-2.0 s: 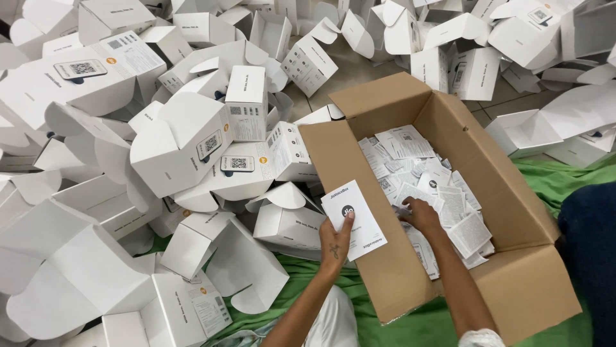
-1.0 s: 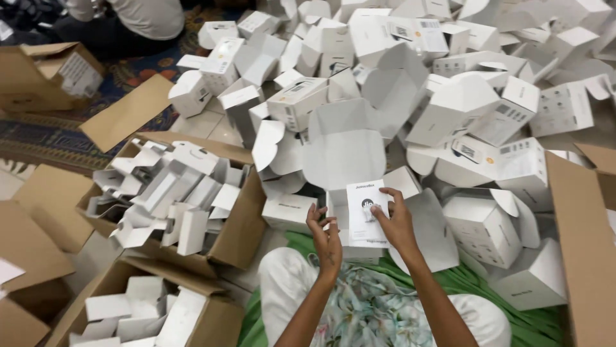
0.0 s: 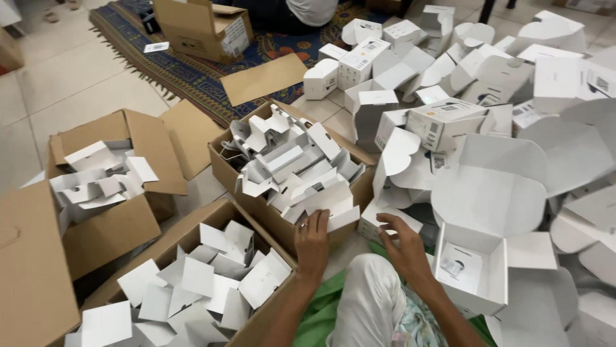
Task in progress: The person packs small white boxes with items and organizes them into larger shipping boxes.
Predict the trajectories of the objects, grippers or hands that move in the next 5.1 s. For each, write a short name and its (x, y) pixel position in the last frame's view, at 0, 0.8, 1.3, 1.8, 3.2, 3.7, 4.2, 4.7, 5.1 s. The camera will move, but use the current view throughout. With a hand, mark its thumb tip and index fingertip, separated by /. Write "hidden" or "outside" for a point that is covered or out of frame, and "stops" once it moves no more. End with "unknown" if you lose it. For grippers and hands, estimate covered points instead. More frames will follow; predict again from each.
white product box with hinged lid: (472, 258) (469, 254) (466, 255) (476, 255) (476, 255) (476, 255) (477, 253) (489, 245) (492, 249)
folded white cardboard insert with slot: (325, 207) (471, 258) (470, 252) (470, 271) hidden hidden hidden hidden hidden
white cardboard tray insert with flaps: (265, 278) (265, 278) (265, 278) (272, 274) (448, 243) (493, 258) (473, 259) (484, 248) (487, 248)
left hand: (321, 227)/(324, 212) (443, 273)/(429, 247) (432, 257)/(420, 237) (258, 267)/(248, 255) (409, 263)/(429, 217) (460, 261)/(490, 219) (440, 267)/(449, 231) (436, 258)/(453, 232) (443, 252)/(458, 223)
right hand: (377, 232)/(379, 217) (474, 242)/(463, 222) (457, 237)/(451, 224) (308, 262)/(306, 248) (469, 273)/(476, 215) (509, 280)/(520, 235) (491, 285)/(502, 244) (493, 278)/(512, 248) (497, 275)/(522, 257)

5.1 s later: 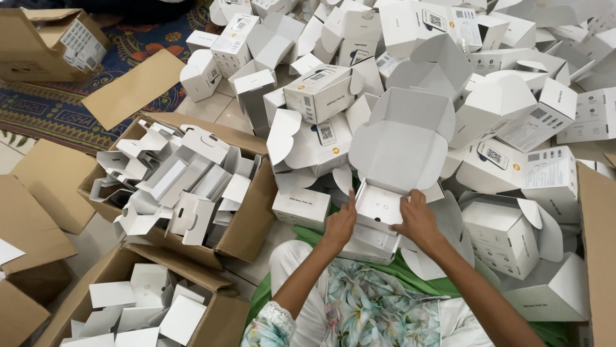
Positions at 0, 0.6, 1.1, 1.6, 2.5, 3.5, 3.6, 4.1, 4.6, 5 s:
white product box with hinged lid: (383, 206) (383, 205) (380, 203) (381, 200) (374, 205) (369, 218) (369, 218) (379, 241) (380, 216) (381, 206)
white cardboard tray insert with flaps: (379, 207) (380, 204) (379, 203) (380, 206) (372, 220) hidden hidden hidden hidden hidden
left hand: (348, 223)/(352, 192) (347, 216)/(356, 194) (352, 212)/(356, 188) (365, 175)/(347, 160) (350, 203)/(349, 207) (321, 204)/(333, 203) (318, 185)/(331, 192) (362, 226)/(350, 222) (341, 197)/(345, 192) (356, 202)/(345, 189)
right hand: (391, 230)/(405, 206) (390, 225)/(407, 213) (392, 218)/(392, 211) (409, 184)/(432, 183) (395, 216)/(412, 205) (428, 230)/(424, 212) (450, 204)/(437, 198) (388, 238)/(410, 222) (436, 205)/(414, 195) (415, 191)/(415, 184)

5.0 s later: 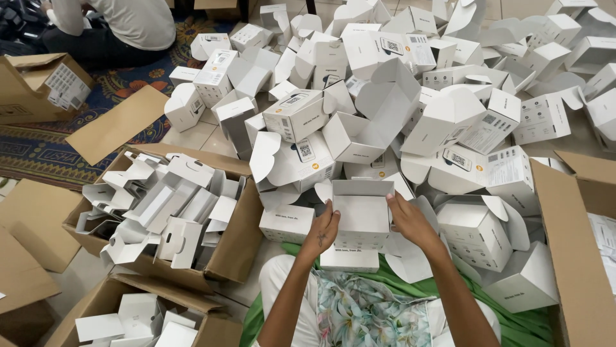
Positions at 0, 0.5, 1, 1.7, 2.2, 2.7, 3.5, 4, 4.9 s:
white product box with hinged lid: (362, 214) (365, 220) (369, 219) (364, 268) (479, 141) hidden hidden hidden hidden
white product box with hinged lid: (349, 258) (349, 258) (349, 258) (349, 258) (349, 258) (349, 258) (343, 252) (361, 276) (359, 254)
left hand: (339, 213)/(328, 202) (338, 217)/(333, 203) (349, 238)/(350, 214) (340, 273)/(348, 272) (355, 248)/(368, 256) (367, 233)/(377, 230) (330, 244)/(316, 234) (359, 299)/(349, 279) (436, 266)/(431, 247)
right hand: (390, 196)/(390, 191) (391, 210)/(392, 194) (388, 242)/(385, 202) (421, 300)/(414, 254) (541, 142)/(522, 149) (457, 178)/(447, 173) (358, 254)/(374, 235) (359, 252)/(379, 232) (469, 264)/(470, 260)

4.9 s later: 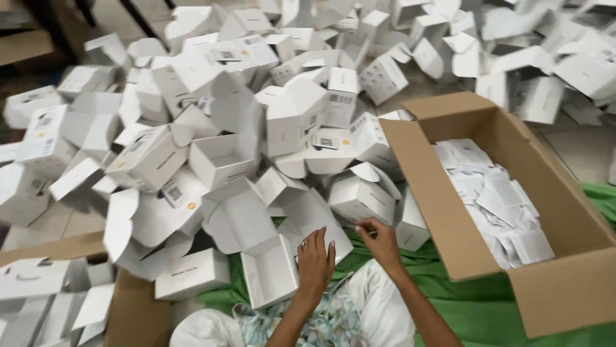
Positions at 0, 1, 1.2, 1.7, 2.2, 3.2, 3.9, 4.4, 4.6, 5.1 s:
white Jio leaflet: hidden (493, 199) (469, 215) (403, 203) (406, 209) (410, 217) (336, 246) (280, 271) stops
white QR code card: hidden hidden hidden hidden (503, 170) (401, 210) (330, 241) (278, 272) stops
left hand: (332, 244)/(323, 229) (457, 253)/(459, 239) (468, 222)/(449, 197) (403, 207)/(400, 198) (405, 211)/(407, 208) (410, 212)/(408, 215) (325, 248)/(306, 227) (227, 304)/(202, 296) (173, 345)/(148, 340) outside
right hand: (360, 228)/(360, 224) (513, 195)/(517, 191) (489, 194)/(489, 187) (449, 198)/(460, 188) (504, 183)/(510, 184) (490, 228)/(493, 223) (341, 241)/(341, 241) (272, 256)/(272, 246) (212, 302)/(209, 293) outside

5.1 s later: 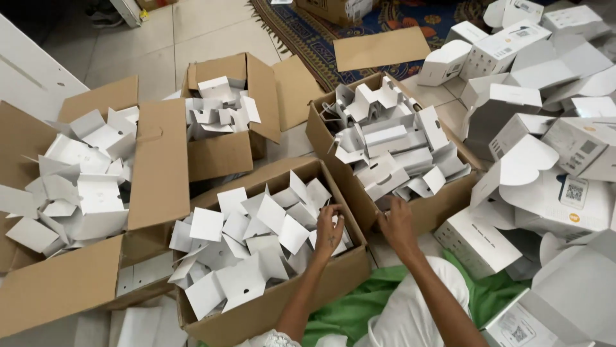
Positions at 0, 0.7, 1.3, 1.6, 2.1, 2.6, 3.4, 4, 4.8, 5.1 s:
white product box with hinged lid: (529, 323) (529, 323) (529, 323) (510, 298) (518, 301) (532, 312) stops
folded white cardboard insert with slot: (383, 177) (398, 195) (528, 308) (521, 297) (525, 298) (534, 323) (534, 323) (534, 323) hidden hidden
white cardboard tray insert with flaps: hidden hidden hidden hidden (321, 228) (330, 239) (313, 202) (378, 203) (557, 290) (542, 301)
left hand: (341, 216)/(341, 206) (381, 216)/(361, 191) (515, 289)/(524, 277) (504, 277)/(518, 270) (491, 280)/(512, 273) (321, 243)/(319, 228) (319, 219)/(296, 177) (348, 178)/(353, 175) (467, 238)/(478, 223) (488, 288)/(526, 254)
right hand: (374, 213)/(385, 198) (410, 214)/(425, 200) (519, 330)/(535, 333) (517, 322)/(528, 319) (525, 322)/(525, 319) (392, 252)/(391, 242) (399, 249)/(402, 227) (453, 264)/(454, 246) (572, 334)/(614, 285) (560, 340)/(593, 296)

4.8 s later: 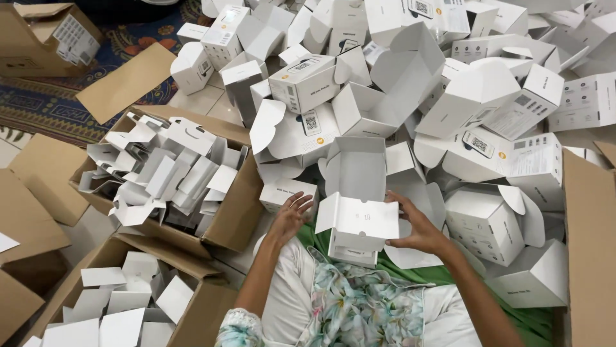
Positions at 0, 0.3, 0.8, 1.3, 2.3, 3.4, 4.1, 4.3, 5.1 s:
white product box with hinged lid: (356, 231) (356, 231) (356, 231) (366, 231) (366, 235) (367, 233) (372, 230) (374, 230) (366, 220)
white cardboard tray insert with flaps: (362, 220) (368, 227) (369, 232) (367, 228) (366, 232) (366, 232) (369, 223) (372, 222) hidden
left hand: (303, 214)/(306, 193) (336, 243)/(343, 198) (343, 242)/(355, 204) (338, 232)/(345, 208) (340, 252)/(342, 217) (343, 243)/(345, 223) (346, 240)/(348, 223) (347, 245)/(349, 224) (348, 218)/(345, 222)
right hand: (386, 245)/(386, 192) (390, 249)/(390, 201) (389, 249)/(381, 207) (384, 248)/(379, 207) (386, 250)/(386, 216) (375, 245)/(385, 226) (376, 240)/(376, 227) (380, 239)/(376, 232) (389, 223)/(399, 215)

